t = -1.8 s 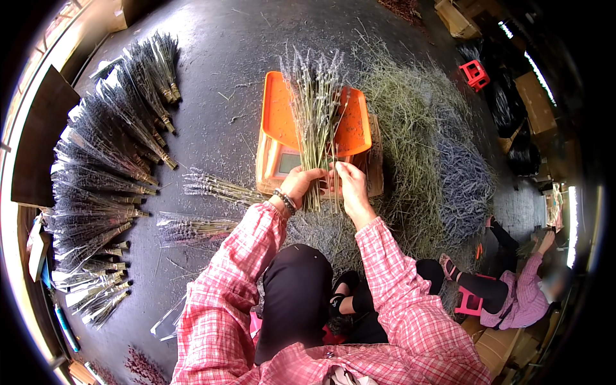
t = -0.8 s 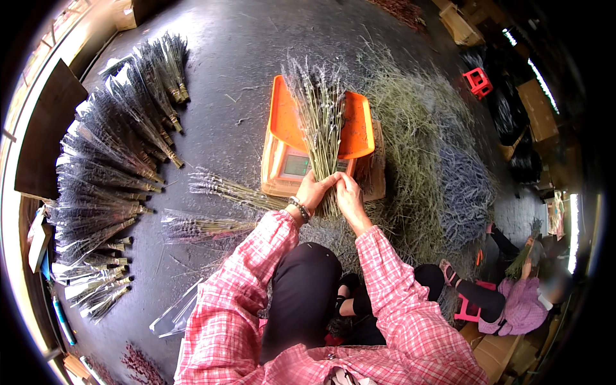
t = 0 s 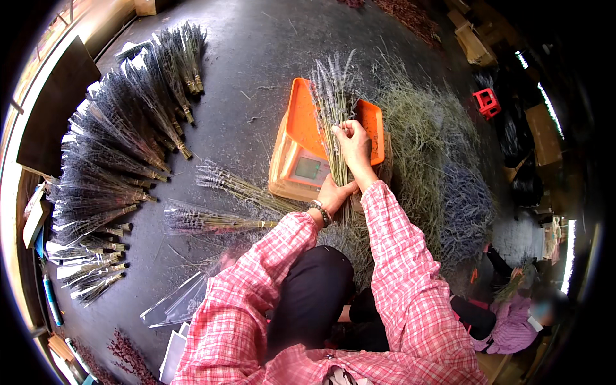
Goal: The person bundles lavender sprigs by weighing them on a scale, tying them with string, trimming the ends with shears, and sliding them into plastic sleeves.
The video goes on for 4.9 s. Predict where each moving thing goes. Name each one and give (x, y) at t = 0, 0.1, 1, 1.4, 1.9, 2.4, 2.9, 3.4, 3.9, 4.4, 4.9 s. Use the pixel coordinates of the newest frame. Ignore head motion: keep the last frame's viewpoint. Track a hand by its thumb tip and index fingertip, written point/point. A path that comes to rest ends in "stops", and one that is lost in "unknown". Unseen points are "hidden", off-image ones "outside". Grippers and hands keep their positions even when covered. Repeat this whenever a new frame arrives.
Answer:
lavender bundle: (335, 133) (338, 134) (337, 135) (336, 143) (336, 143) (336, 143) (336, 143) (340, 134) (354, 196) (347, 212) (356, 230)
few lavender sprigs: (337, 120) (345, 118) (463, 153) (301, 228) (281, 230) (241, 194) hidden hidden hidden hidden hidden
left hand: (358, 182)/(351, 176) (359, 181)/(356, 178) (350, 171)/(353, 179) (286, 206)/(291, 201) (279, 224)/(284, 221) (243, 182)/(246, 181) (238, 185)/(237, 187) (299, 195)/(296, 177) (402, 240)/(416, 216) (374, 220)/(371, 219) (373, 244)/(372, 235)
right hand: (334, 129)/(341, 129) (341, 124)/(345, 127) (454, 169)/(444, 145) (319, 244)/(317, 235) (290, 238)/(288, 234) (342, 248)/(344, 240) (356, 185)/(370, 178) (332, 177)/(335, 182) (400, 262)/(403, 247) (365, 348)/(362, 347) (315, 334)/(314, 333)

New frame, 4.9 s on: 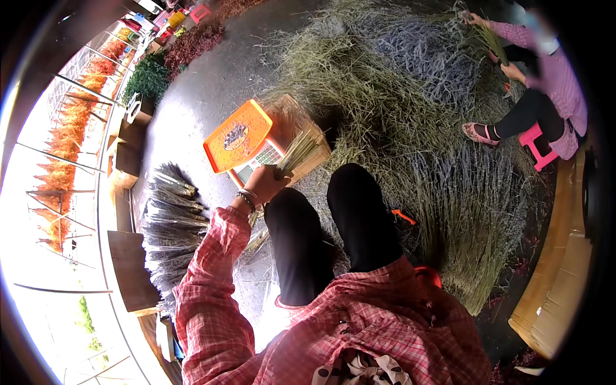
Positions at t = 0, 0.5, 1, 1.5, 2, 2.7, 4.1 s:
yellow rubber band: hidden hidden (291, 172) (294, 169) (292, 164) (284, 172) (294, 137)
left hand: (288, 179)/(288, 175) (294, 185)/(286, 179) (305, 185)/(295, 176) (298, 182)/(288, 172) (290, 183)/(280, 173) (295, 184)/(287, 177) (286, 173)/(281, 176)
right hand: (385, 275)/(382, 275) (420, 273)/(418, 275) (296, 169)/(294, 162) (303, 167)/(313, 159) (310, 146)/(315, 145) (287, 167)/(291, 165) (321, 90)/(327, 98)

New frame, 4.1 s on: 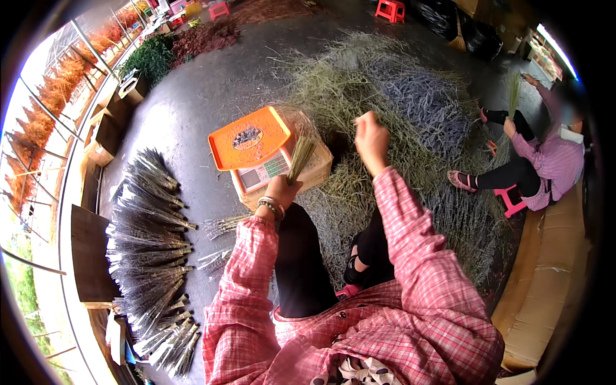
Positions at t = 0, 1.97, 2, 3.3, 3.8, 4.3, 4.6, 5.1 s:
lavender bundle: (281, 191) (264, 244) (265, 245) (233, 241) (230, 247) (233, 252) (259, 261) (293, 250)
yellow rubber band: (322, 151) hidden hidden (298, 235) (297, 229) (305, 246) (317, 241) (308, 240)
left hand: (301, 184)/(293, 187) (326, 249)/(324, 244) (327, 250)/(324, 245) (272, 213)/(268, 209) (259, 225)/(257, 212) (260, 237)/(267, 226) (294, 259)/(305, 245) (313, 255)/(311, 223)
right hand: (359, 116)/(362, 124) (332, 239)/(322, 239) (333, 240)/(322, 241) (316, 258)/(328, 254) (341, 221)/(356, 236) (331, 266)/(347, 270) (325, 215)/(318, 215) (318, 240)/(308, 227)

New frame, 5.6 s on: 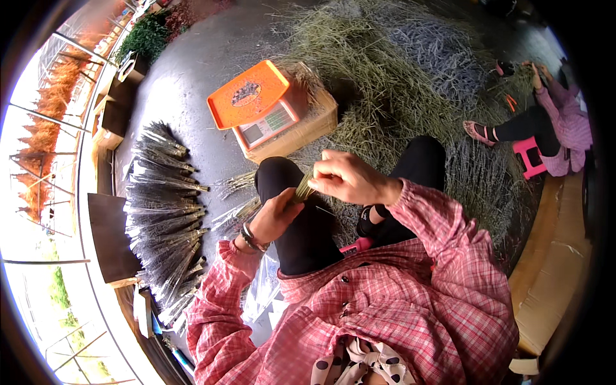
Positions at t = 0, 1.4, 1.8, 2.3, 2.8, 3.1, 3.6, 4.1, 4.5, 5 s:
lavender bundle: (289, 204) (166, 128) (278, 127) (286, 139) (283, 163) (290, 168) (289, 163) (284, 144) (327, 130) (384, 136)
yellow rubber band: (303, 191) (155, 137) (252, 149) (272, 155) (264, 208) (274, 213) (285, 219) (268, 212) (281, 195) hidden
clear plastic sleeve: hidden hidden (269, 267) (277, 256) (267, 247) (262, 252) (265, 248) (236, 248) (212, 249) (216, 224)
left hand: (303, 207)/(305, 196) (173, 122)/(151, 111) (283, 204)/(283, 212) (300, 221)/(300, 224) (285, 227)/(283, 241) (274, 234)/(279, 239) (277, 233)/(279, 234) (253, 228)/(257, 231) (261, 211)/(260, 218) (303, 169)/(297, 158)
right hand: (315, 186)/(326, 182) (210, 118)/(174, 81) (271, 134)/(262, 131) (288, 151)/(271, 143) (273, 190)/(273, 188) (280, 196)/(282, 195) (288, 201)/(286, 198) (277, 189)/(268, 184) (303, 174)/(293, 168) (343, 162)/(342, 156)

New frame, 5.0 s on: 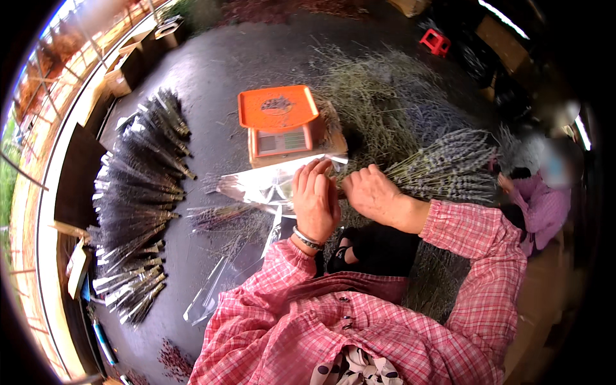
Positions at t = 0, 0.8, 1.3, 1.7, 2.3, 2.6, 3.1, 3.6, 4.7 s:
lavender bundle: (397, 179) (311, 180) (339, 182) (344, 167) (296, 172) (280, 184) (194, 161) (262, 190) (265, 193)
clear plastic sleeve: (279, 185) (244, 132) (314, 109) (356, 173) (308, 176) (298, 188) (211, 158) (240, 190) (248, 190)
left hand: (332, 181)/(331, 170) (282, 144)/(281, 143) (314, 152)/(308, 155) (345, 243)/(346, 240) (280, 117)/(288, 120) (229, 130)/(235, 124) (117, 157)/(122, 148) (339, 192)/(334, 195) (345, 199)/(342, 183)
right hand: (356, 190)/(358, 185) (355, 231)/(371, 190) (367, 217)/(349, 220) (356, 191)/(337, 199) (329, 241)/(328, 210) (337, 224)/(335, 193) (347, 216)/(344, 206) (372, 179)/(363, 176) (362, 180)/(355, 176)

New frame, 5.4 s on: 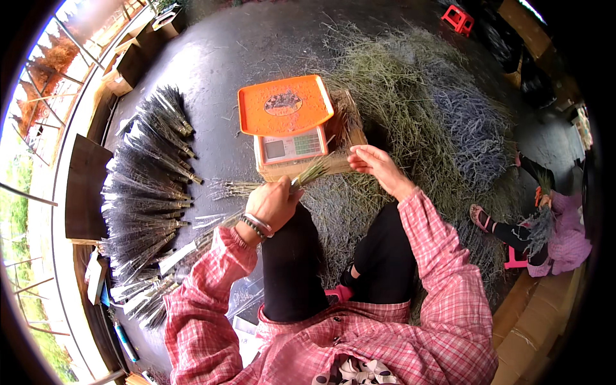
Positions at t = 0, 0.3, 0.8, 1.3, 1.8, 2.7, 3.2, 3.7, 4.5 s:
lavender bundle: (241, 219) (257, 210) (267, 207) (279, 214) (253, 240) (274, 259) (277, 272) (277, 279) (285, 255)
clear plastic sleeve: (212, 241) (251, 222) (259, 232) (267, 240) (224, 263) (262, 291) (266, 301) (265, 304) (255, 320)
gold twist tie: hidden (349, 137) (356, 137) (315, 191) (341, 177) (308, 215) (308, 226) (307, 234) (315, 227)
left hand: (300, 191)/(284, 191) (287, 188)/(275, 196) (285, 182)/(286, 187) (305, 191)/(309, 200) (306, 208)/(301, 180) (301, 210)/(306, 221) (302, 226)/(312, 239) (305, 232)/(304, 250) (313, 233)/(303, 235)
right hand: (361, 150)/(351, 151) (351, 147)/(353, 147) (358, 147)/(360, 149) (319, 189)/(315, 189) (324, 203)/(323, 220) (317, 222)/(323, 224) (317, 225)/(322, 216) (327, 247)/(318, 243) (321, 243)/(326, 239)

